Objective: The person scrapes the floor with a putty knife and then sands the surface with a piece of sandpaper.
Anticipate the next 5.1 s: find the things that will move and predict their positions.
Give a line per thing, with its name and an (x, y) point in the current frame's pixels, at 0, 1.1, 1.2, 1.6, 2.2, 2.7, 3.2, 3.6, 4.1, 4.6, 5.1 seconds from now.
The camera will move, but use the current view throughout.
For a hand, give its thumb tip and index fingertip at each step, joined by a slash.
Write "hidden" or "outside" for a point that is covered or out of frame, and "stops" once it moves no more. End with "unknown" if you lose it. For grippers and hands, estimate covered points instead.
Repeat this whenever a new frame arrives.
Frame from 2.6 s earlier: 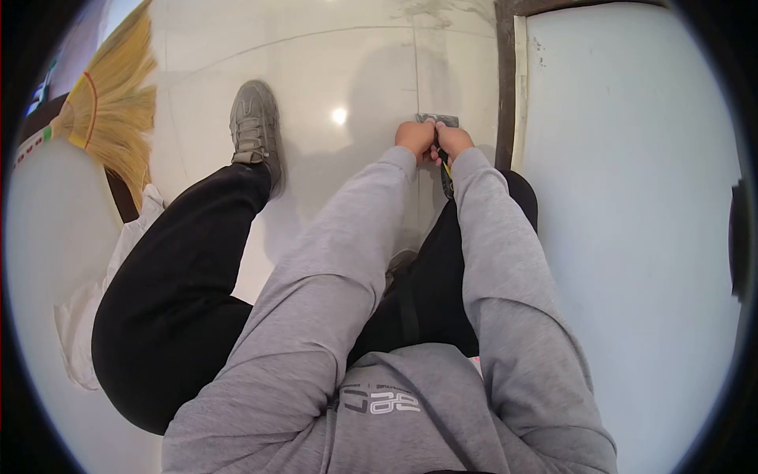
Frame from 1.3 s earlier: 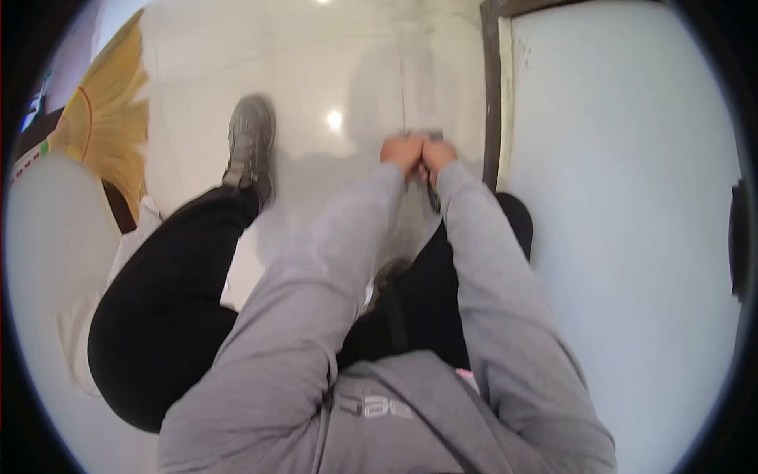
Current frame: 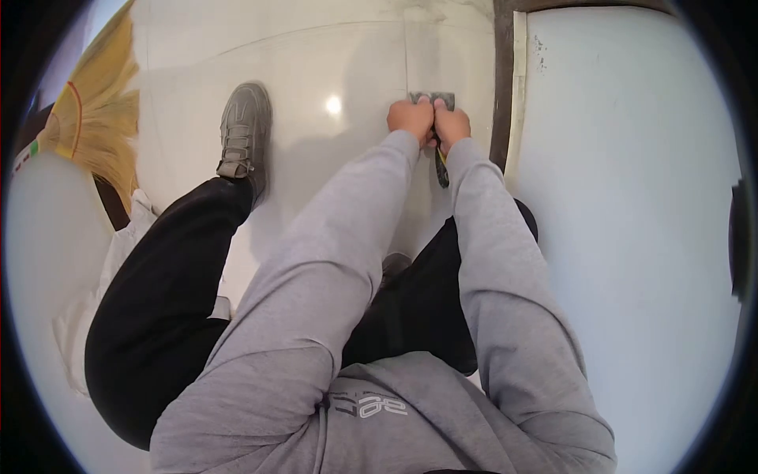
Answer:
putty knife with black and yellow handle: (436, 133) (440, 143) (443, 133) (444, 150) (432, 126) (426, 153) (429, 154) (428, 150) (402, 175) (404, 154) (409, 174)
left hand: (426, 103)/(427, 123) (426, 115)/(426, 126) (433, 104)/(431, 116) (431, 121)/(432, 128) (429, 105)/(433, 114) (418, 124)/(420, 133) (421, 121)/(417, 136) (413, 118)/(412, 129) (393, 141)/(391, 152) (397, 127)/(400, 144) (398, 142)/(400, 153)
right hand: (436, 102)/(431, 118) (438, 112)/(430, 127) (441, 99)/(432, 113) (437, 114)/(432, 130) (433, 135)/(443, 117) (425, 121)/(418, 136) (427, 112)/(421, 133) (425, 116)/(417, 133) (402, 137)/(395, 154) (400, 124)/(394, 143) (406, 139)/(400, 157)

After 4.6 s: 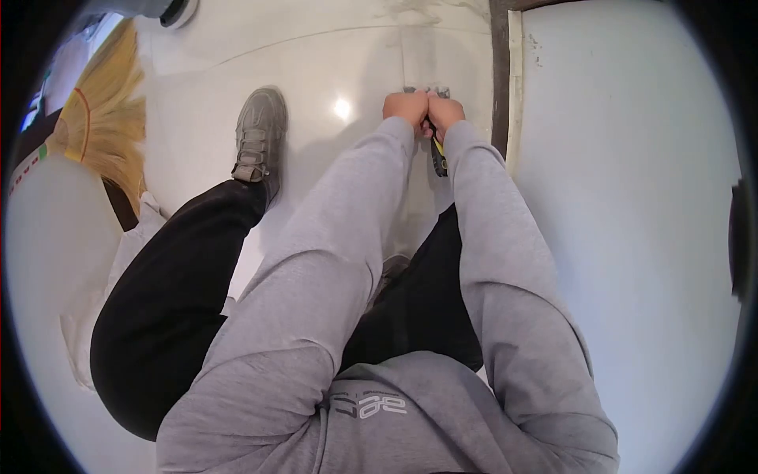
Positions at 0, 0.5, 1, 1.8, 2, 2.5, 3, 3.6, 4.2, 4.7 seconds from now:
putty knife with black and yellow handle: (432, 126) (439, 146) (438, 144) (441, 122) (440, 137) (433, 146) (433, 136) (438, 84) (469, 100) (485, 90)
left hand: (423, 97)/(427, 115) (425, 112)/(428, 124) (428, 110)/(428, 122) (430, 84)/(431, 105) (429, 108)/(428, 124) (415, 106)/(408, 121) (421, 102)/(419, 118) (428, 48)/(429, 63) unknown
right hand: (426, 93)/(420, 114) (434, 109)/(428, 128) (433, 109)/(428, 126) (436, 84)/(428, 104) (434, 101)/(427, 119) (428, 108)/(422, 127) (427, 98)/(421, 118) (430, 49)/(423, 64) (472, 73)/(474, 77) (478, 88)/(496, 85)

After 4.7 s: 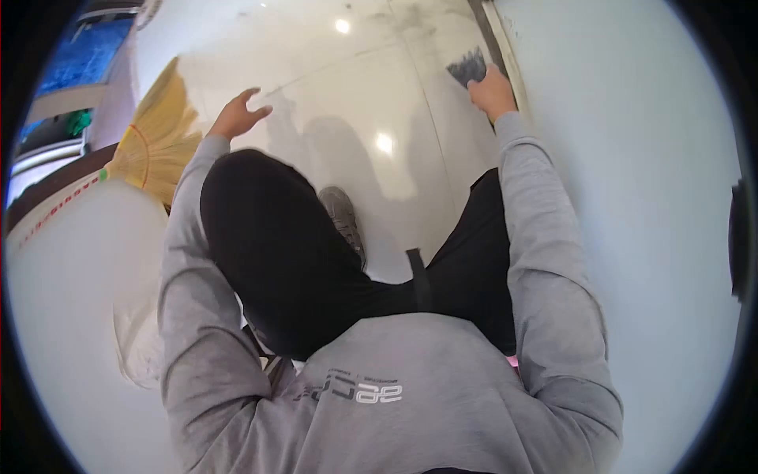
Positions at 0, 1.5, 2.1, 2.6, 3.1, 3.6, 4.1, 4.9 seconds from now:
putty knife with black and yellow handle: (480, 83) (406, 213) (396, 156) (402, 145) (462, 198) (467, 215) (483, 205) (476, 185)
left hand: (269, 109)/(257, 93) (295, 82)/(274, 85) (298, 77)/(261, 76) (302, 79)/(258, 76) (312, 84)/(263, 69) stops
right hand: (473, 83)/(488, 77) (399, 197)/(416, 207) (391, 147)/(407, 158) (400, 137)/(416, 147) (453, 180)/(467, 190) (460, 198)/(477, 209) (467, 192)/(487, 195) (464, 171)/(482, 164)

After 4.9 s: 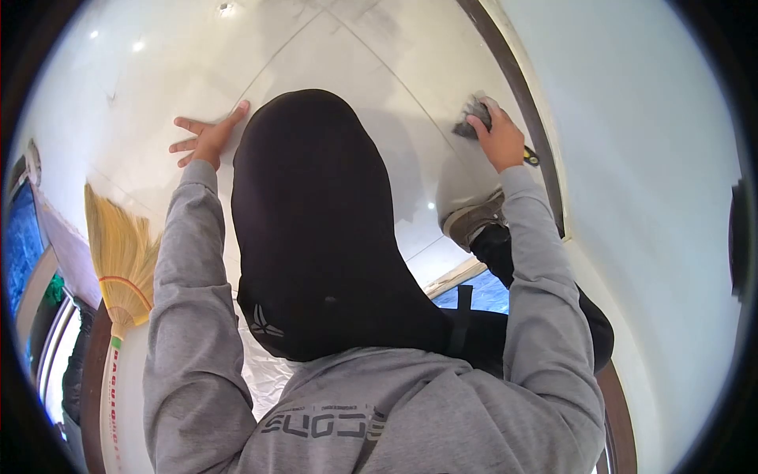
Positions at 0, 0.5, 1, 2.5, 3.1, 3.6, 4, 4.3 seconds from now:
putty knife with black and yellow handle: (489, 128) (458, 152) (443, 149) (451, 165) (450, 157) (446, 147) (447, 140) (445, 146)
right hand: (470, 118)/(484, 100) (460, 158)/(447, 126) (429, 135)/(447, 121) (438, 166)/(458, 145) (445, 158)/(452, 151) (441, 148)/(445, 146) (444, 147)/(450, 137) (441, 147)/(444, 141)

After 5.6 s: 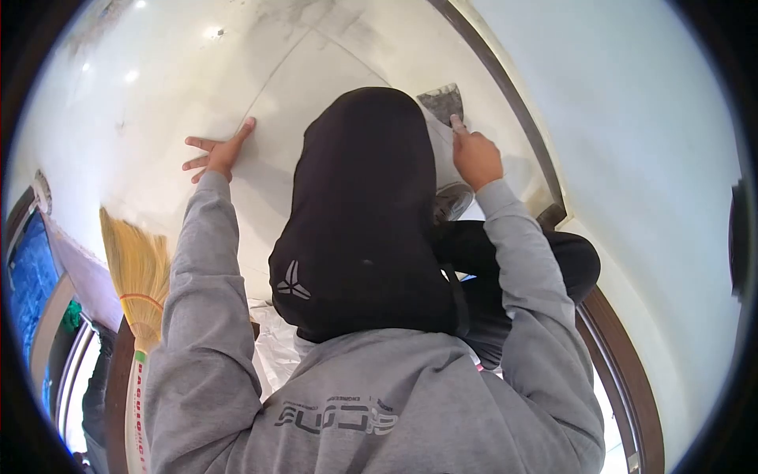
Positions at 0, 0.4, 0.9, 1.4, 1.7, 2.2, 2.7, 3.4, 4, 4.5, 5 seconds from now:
putty knife with black and yellow handle: (457, 126) (463, 117) (482, 130) (466, 119) (467, 125) (466, 123) (450, 98) (432, 79) (430, 84) (432, 88) (400, 70)
right hand: (458, 138)/(455, 120) (466, 130)/(459, 111) (486, 139)/(478, 122) (469, 130)/(466, 111) (469, 136)/(467, 117) (464, 132)/(464, 113) (454, 111)/(443, 92) (431, 86)/(422, 70) (433, 97)/(426, 82) (431, 93)/(424, 79) (404, 81)/(398, 65)

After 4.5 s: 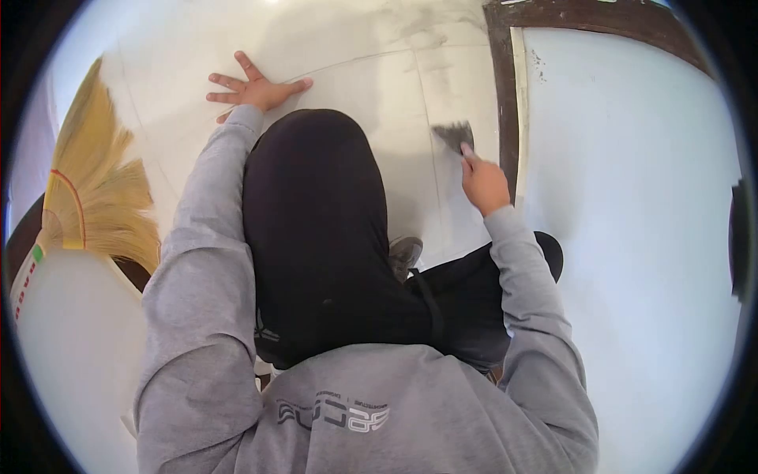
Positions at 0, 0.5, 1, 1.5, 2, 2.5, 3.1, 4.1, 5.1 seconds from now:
putty knife with black and yellow handle: (467, 155) (453, 128) (457, 132) (455, 156) (453, 135) (448, 142) (445, 136) (449, 100) (453, 75)
right hand: (465, 158)/(463, 145) (452, 137)/(452, 123) (454, 137)/(455, 120) (457, 165)/(448, 139) (452, 143)/(445, 119) (445, 147)/(437, 131) (438, 137)/(435, 123) (443, 102)/(438, 86) (447, 72)/(440, 59)

